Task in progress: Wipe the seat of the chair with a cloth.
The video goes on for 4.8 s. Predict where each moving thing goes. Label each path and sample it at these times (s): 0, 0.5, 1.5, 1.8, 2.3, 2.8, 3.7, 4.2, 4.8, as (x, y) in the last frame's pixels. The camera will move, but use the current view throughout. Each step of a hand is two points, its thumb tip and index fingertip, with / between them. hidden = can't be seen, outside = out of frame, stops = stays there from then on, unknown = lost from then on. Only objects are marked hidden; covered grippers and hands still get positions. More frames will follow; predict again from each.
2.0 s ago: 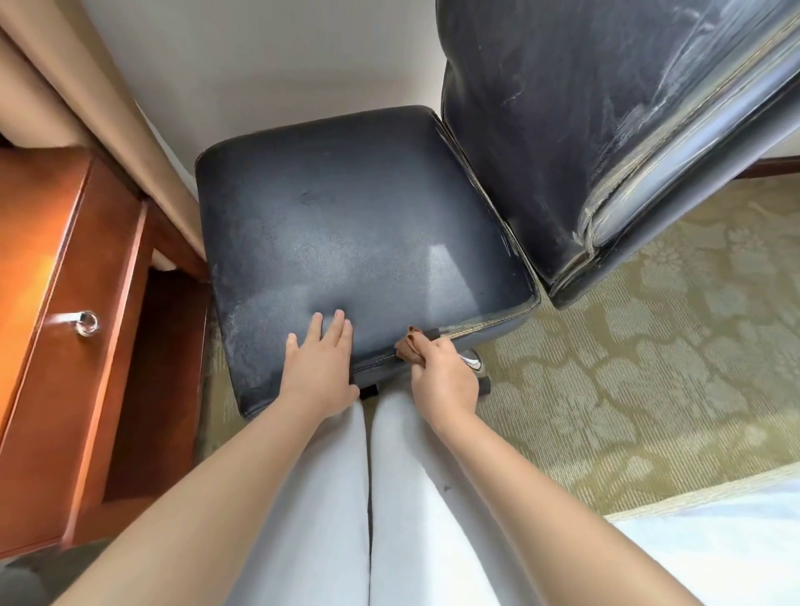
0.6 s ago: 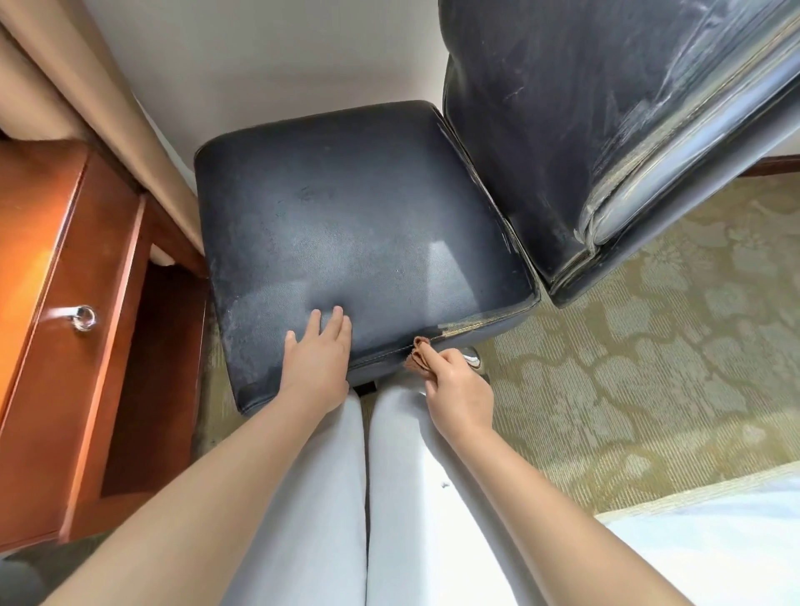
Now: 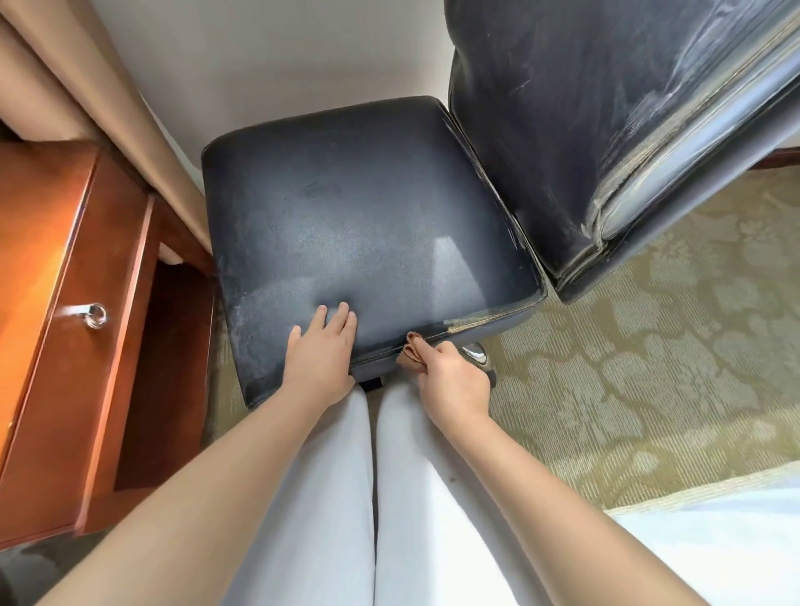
brown cloth: (411, 354) (408, 353) (428, 346) (377, 363) (414, 350) (432, 344) (443, 341) stops
left hand: (352, 372)/(350, 305) (351, 370)/(350, 305) (339, 373)/(349, 310) (339, 371)/(348, 309) (366, 360)/(383, 306) (367, 361)/(390, 301) (359, 361)/(380, 300) (343, 364)/(374, 297) (340, 365)/(372, 300)
right hand: (427, 364)/(416, 329) (421, 367)/(413, 332) (446, 356)/(430, 326) (393, 367)/(375, 336) (427, 360)/(413, 328) (446, 352)/(432, 324) (459, 347)/(444, 328) (456, 352)/(444, 324) (460, 349)/(451, 318)

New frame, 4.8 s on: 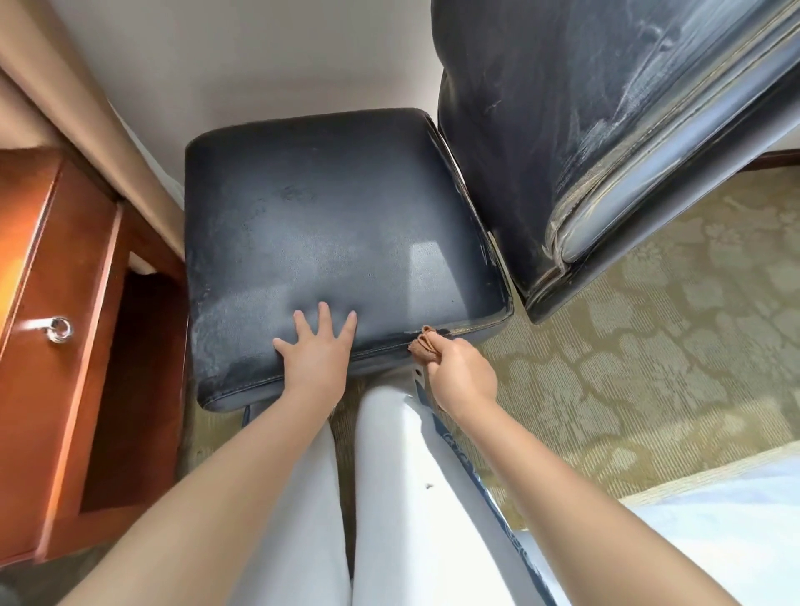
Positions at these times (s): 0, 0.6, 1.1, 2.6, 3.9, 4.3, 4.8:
brown cloth: (422, 345) (416, 338) (402, 338) (422, 341) (425, 337) (440, 336) (435, 337)
left hand: (317, 374)/(347, 307) (319, 370)/(350, 308) (322, 371)/(351, 309) (371, 361)/(372, 310) (370, 363)/(372, 309) (370, 363)/(372, 309) (370, 363)/(365, 304)
right hand: (436, 354)/(427, 323) (427, 346)/(420, 320) (420, 373)/(407, 340) (421, 355)/(422, 332) (424, 345)/(423, 324) (441, 340)/(444, 321) (435, 345)/(436, 330)

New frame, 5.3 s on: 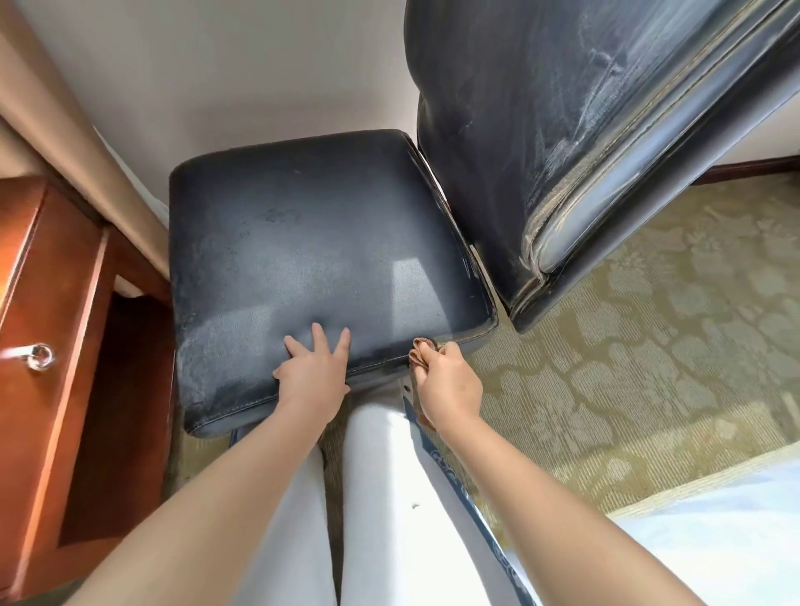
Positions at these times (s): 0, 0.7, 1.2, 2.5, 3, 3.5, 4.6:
brown cloth: (420, 352) (443, 349) (445, 353) (456, 342) (443, 343) (429, 344) (445, 343)
left hand: (349, 380)/(344, 324) (361, 379)/(390, 326) (357, 380)/(391, 328) (356, 380)/(390, 328) (352, 382)/(391, 328) (343, 380)/(382, 322) (347, 376)/(371, 313)
right hand: (420, 360)/(420, 341) (447, 351)/(446, 330) (446, 353)/(447, 337) (458, 345)/(458, 330) (441, 347)/(440, 333) (431, 345)/(431, 331) (445, 347)/(444, 335)

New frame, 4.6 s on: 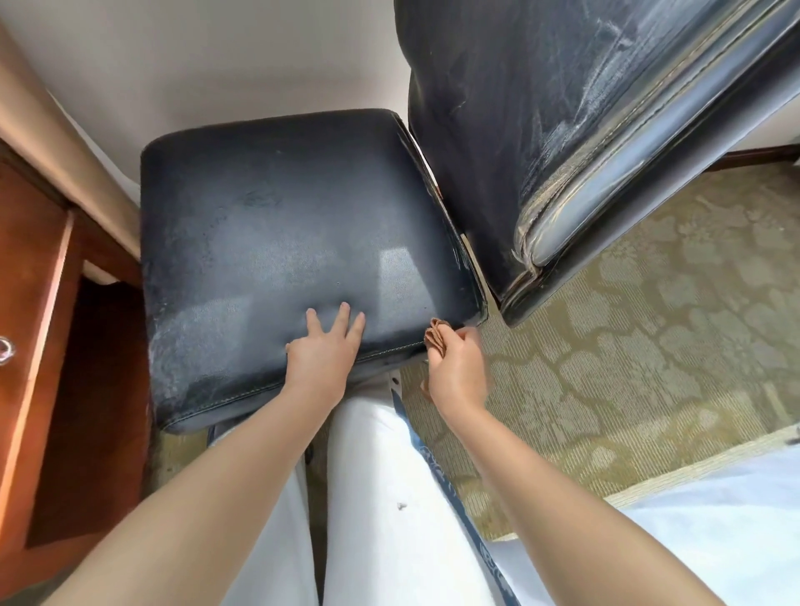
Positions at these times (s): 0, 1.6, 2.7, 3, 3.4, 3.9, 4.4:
brown cloth: (434, 337) (408, 357) (409, 354) (418, 356) (429, 352) (432, 364) (442, 363)
black leather swivel chair: (314, 256) (299, 245) (301, 248) stops
left hand: (331, 371)/(356, 306) (280, 374)/(322, 307) (348, 368)/(351, 320) (377, 367)/(376, 323) (391, 366)/(392, 308) stops
right hand: (433, 342)/(432, 329) (415, 356)/(417, 356) (412, 358)/(417, 355) (412, 362)/(412, 350) (428, 352)/(432, 341) (434, 365)/(435, 345) (451, 352)/(455, 345)

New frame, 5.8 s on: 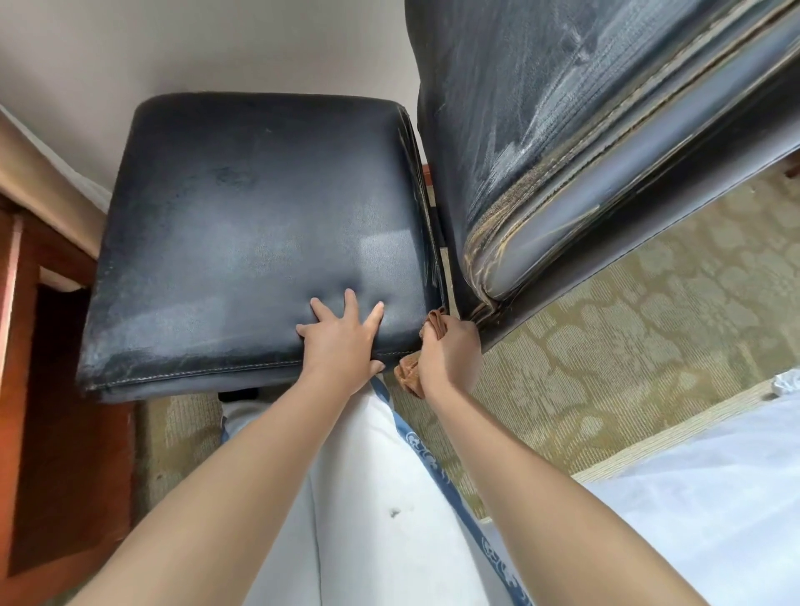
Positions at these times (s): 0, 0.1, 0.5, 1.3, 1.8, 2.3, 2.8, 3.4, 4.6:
brown cloth: (418, 357) (422, 344) (433, 345) (459, 276) (460, 273) (465, 279) (456, 269) (448, 249) (442, 248)
left hand: (384, 359)/(381, 296) (384, 358)/(381, 295) (381, 360)/(369, 292) (398, 335)/(398, 276) (402, 330)/(400, 270) (405, 326)/(405, 267) (404, 328)/(405, 269) (407, 328)/(405, 272) (404, 338)/(399, 255)
right hand: (436, 316)/(435, 321) (423, 334)/(426, 324) (436, 347)/(437, 329) (463, 277)/(464, 278) (461, 277)/(464, 279) (475, 286)/(472, 283) (472, 282)/(468, 272) (458, 254)/(456, 252) (460, 258)/(454, 249)

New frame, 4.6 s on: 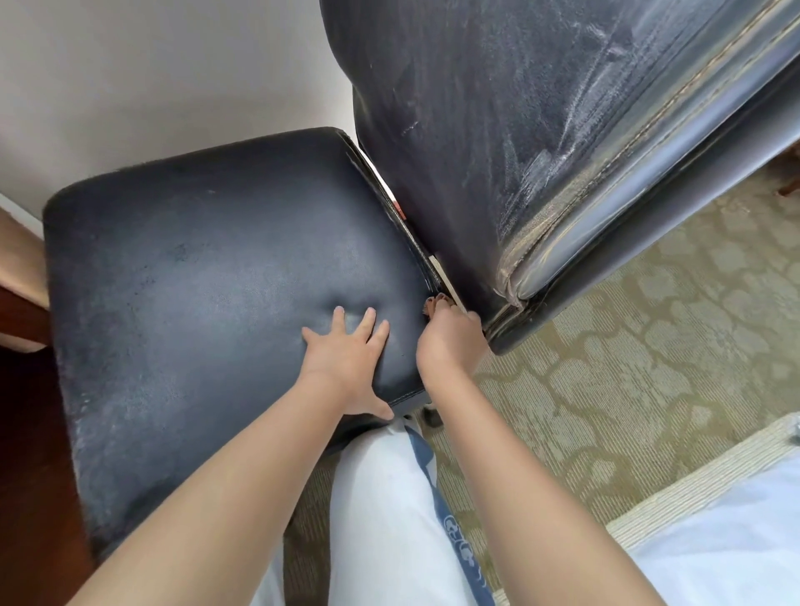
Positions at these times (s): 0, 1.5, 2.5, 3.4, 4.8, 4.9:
brown cloth: (434, 305) (421, 304) (429, 308) (445, 336) (418, 408) (428, 399)
left hand: (395, 414)/(386, 316) (387, 408)/(381, 311) (387, 408)/(381, 312) (386, 408)/(380, 313) (370, 428)/(373, 335) (361, 434)/(373, 335)
right hand: (454, 317)/(447, 304) (434, 317)/(437, 292) (443, 318)/(443, 301) (461, 357)/(465, 331) (445, 379)/(439, 367) (457, 369)/(450, 355)

